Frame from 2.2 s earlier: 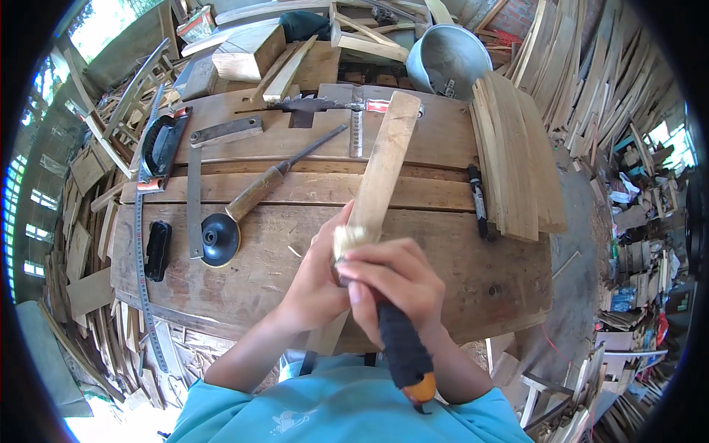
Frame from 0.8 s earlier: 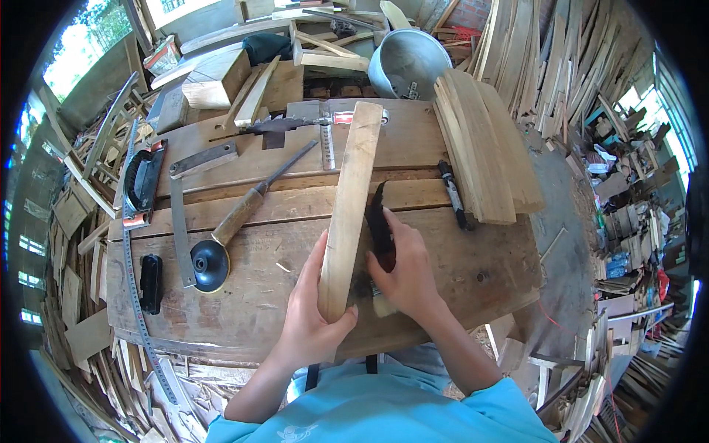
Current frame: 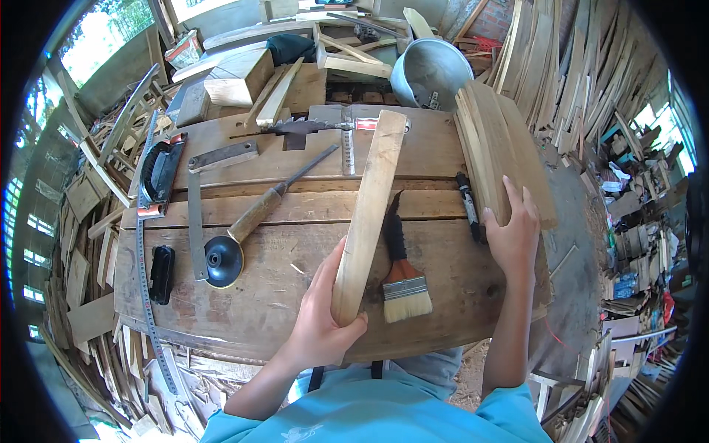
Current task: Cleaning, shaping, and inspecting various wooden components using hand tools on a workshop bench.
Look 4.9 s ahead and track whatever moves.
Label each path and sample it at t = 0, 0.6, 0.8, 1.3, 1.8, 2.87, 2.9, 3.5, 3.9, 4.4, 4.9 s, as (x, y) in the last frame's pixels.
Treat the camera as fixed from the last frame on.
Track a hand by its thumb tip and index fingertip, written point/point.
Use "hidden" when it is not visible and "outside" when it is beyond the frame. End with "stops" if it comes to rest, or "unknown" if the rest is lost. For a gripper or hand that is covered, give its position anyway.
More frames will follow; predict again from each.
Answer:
thick pale wooden board: (369, 216) (369, 216) (370, 216) (370, 216) (369, 218) (561, 233) (568, 224) (522, 159) (526, 161) stops
right hand: (492, 212)/(511, 178) (497, 213)/(512, 176) (499, 213)/(512, 176) (501, 211)/(515, 176) (371, 279)/(400, 226) (591, 220)/(569, 207) (601, 208)/(577, 195) (542, 131)/(534, 137) (533, 136)/(537, 142) (534, 146)/(535, 143) (528, 151)/(533, 140)

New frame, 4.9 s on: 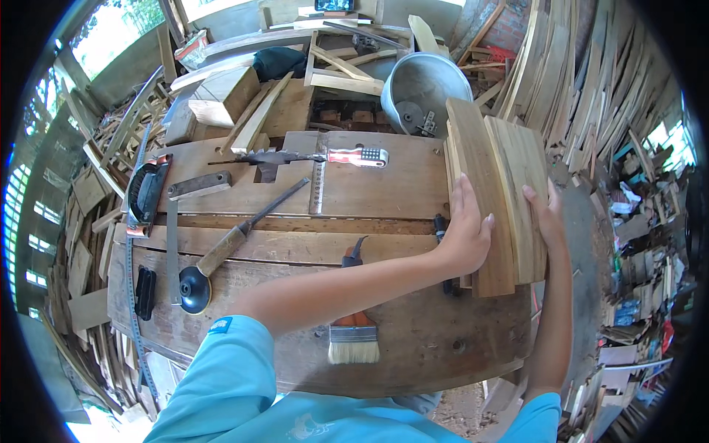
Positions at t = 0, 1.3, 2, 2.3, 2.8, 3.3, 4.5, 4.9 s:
paintbrush with black-wrapped orange handle: (353, 317) (353, 317) (353, 317) (353, 317) (353, 317) (353, 317) (359, 307) (360, 283)
tapered wooden wedge with rough edge: (259, 115) (259, 113) (256, 103) (256, 105) (241, 87) (269, 168) (305, 205) (318, 222)
left hand: (489, 215)/(459, 177) (259, 126)/(247, 122) (251, 116)/(242, 115) (252, 125)/(243, 121) (237, 106)/(237, 115) (224, 197)/(263, 205) (277, 249)/(311, 243) (289, 255)/(320, 256)
right hand: (526, 187)/(535, 173) (333, 279)/(321, 274) (332, 279)/(327, 277) (332, 276)/(329, 274) (334, 271)/(332, 268) (330, 271)/(328, 269) (350, 269)/(365, 250) (372, 243)/(372, 229)

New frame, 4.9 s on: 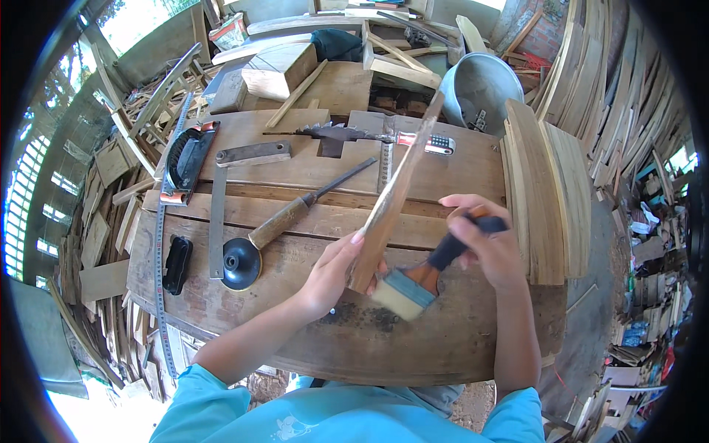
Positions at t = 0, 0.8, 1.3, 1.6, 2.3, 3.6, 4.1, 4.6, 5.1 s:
paintbrush with black-wrapped orange handle: (434, 264) (510, 172) (438, 248) (528, 181) (470, 225) (537, 166) (420, 257) (423, 269) (469, 201)
tapered wooden wedge with rough edge: (393, 199) (419, 233) (434, 204) (422, 234) (454, 212) (455, 245) (390, 203) (425, 211) (410, 227)
left hand: (359, 231)/(385, 237) (371, 249)/(396, 274) (365, 242)/(389, 273) (374, 251)/(395, 275) (377, 257)/(395, 286) (406, 322)/(404, 292) (347, 234)/(377, 244) (353, 239)/(385, 250) (374, 252)/(389, 270)
right hand: (449, 225)/(445, 212) (507, 199)/(515, 181) (490, 223)/(467, 219) (552, 207)/(548, 184) (525, 210)/(503, 203) (534, 204)/(542, 183) (426, 284)/(433, 259) (453, 259)/(437, 252) (491, 225)/(488, 202)

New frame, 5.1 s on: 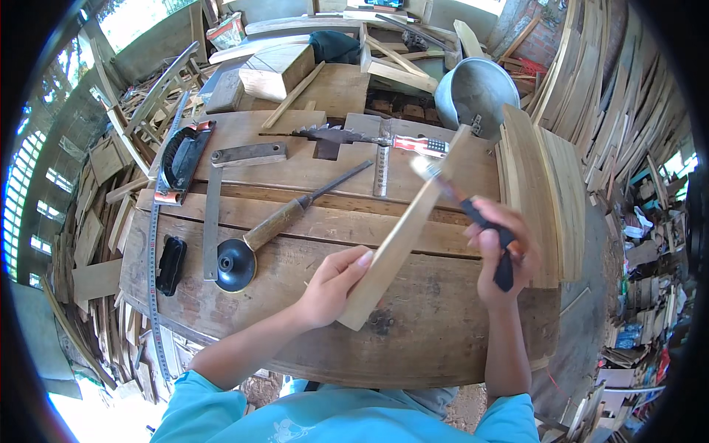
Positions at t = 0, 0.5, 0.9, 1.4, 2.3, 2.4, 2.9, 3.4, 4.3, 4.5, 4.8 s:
paintbrush with black-wrapped orange handle: (465, 205) (430, 271) (518, 178) (410, 298) (539, 176) (545, 178) (414, 279) (370, 239) (231, 135) (280, 163) (361, 265)
tapered wooden wedge with rough edge: (405, 230) (425, 227) (424, 251) (416, 217) (452, 252) (440, 249) (407, 230) (357, 188) (319, 245) (349, 212) (413, 146)
left hand: (370, 255)/(384, 273) (367, 260)/(386, 266) (378, 266)/(393, 285) (367, 246)/(386, 245) (399, 314)/(397, 296) (397, 307)/(394, 286) (401, 326)/(406, 249) (370, 268)/(384, 256) (260, 138)/(251, 130) (297, 161)/(290, 144) (375, 271)/(380, 252)
right hand: (487, 229)/(484, 206) (477, 245)/(453, 239) (530, 206)/(536, 187) (447, 284)/(432, 269) (535, 209)/(546, 189) (537, 211)/(549, 194) (431, 254)/(428, 227) (397, 281)/(395, 293) (359, 352)/(332, 311) (369, 321)/(348, 274) (400, 264)/(404, 216)

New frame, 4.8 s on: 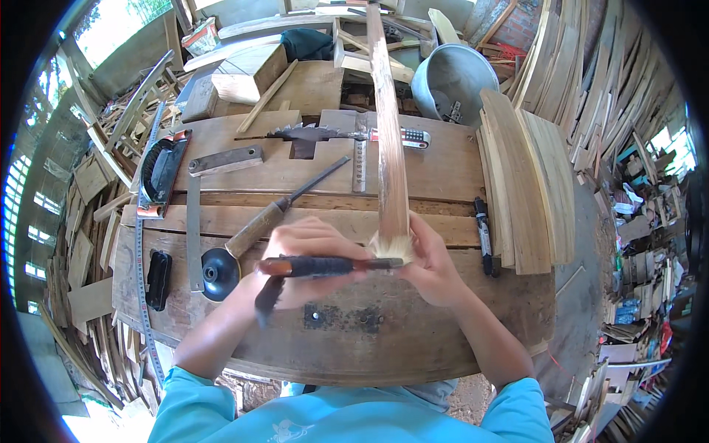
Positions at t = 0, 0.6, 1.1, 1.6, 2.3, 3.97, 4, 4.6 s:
paintbrush with black-wrapped orange handle: (343, 265) (167, 167) (323, 245) (227, 175) (319, 241) (339, 245) stops
tapered wooden wedge with rough edge: (389, 138) (308, 206) (319, 191) (344, 193) (329, 210) (447, 174) (439, 179) (391, 232)
metal file with wooden handle: (280, 205) (280, 205) (280, 205) (280, 205) (280, 205) (284, 206) (285, 205) (296, 197)
left hand: (358, 270)/(361, 250) (180, 151)/(172, 139) (346, 235)/(343, 212) (243, 168)/(240, 164) (346, 247)/(335, 223) (294, 216)/(278, 198) (292, 217)/(277, 199) (296, 203)/(295, 203)
right hand: (385, 260)/(385, 210) (374, 274)/(362, 228) (387, 250)/(397, 214) (413, 239)/(423, 218) (424, 233)/(418, 232) (415, 248)/(411, 228) (414, 251)/(411, 229) (389, 278)/(402, 258)

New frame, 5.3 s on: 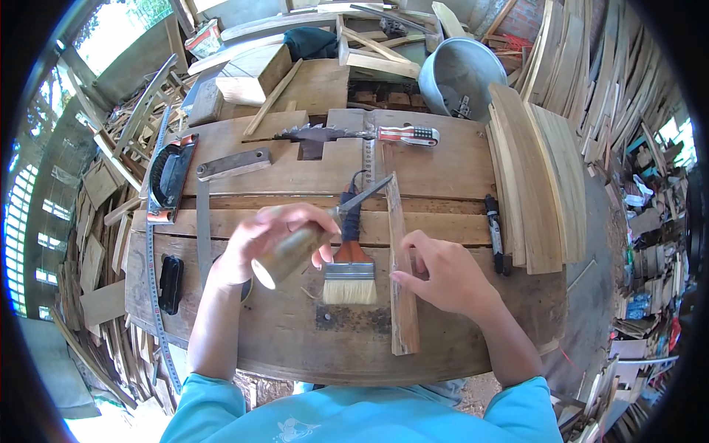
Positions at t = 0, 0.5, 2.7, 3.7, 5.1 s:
metal file with wooden handle: (327, 221) (339, 149) (398, 103) (419, 104) (416, 103)
left hand: (265, 218)/(336, 230) (357, 168)/(353, 142) (436, 69)/(407, 88) (466, 77)/(450, 92) (458, 76)/(443, 90)
right hand: (397, 274)/(406, 250) (393, 276)/(388, 241) (391, 277)/(393, 251) (392, 277)/(396, 251) (551, 191)/(576, 176)

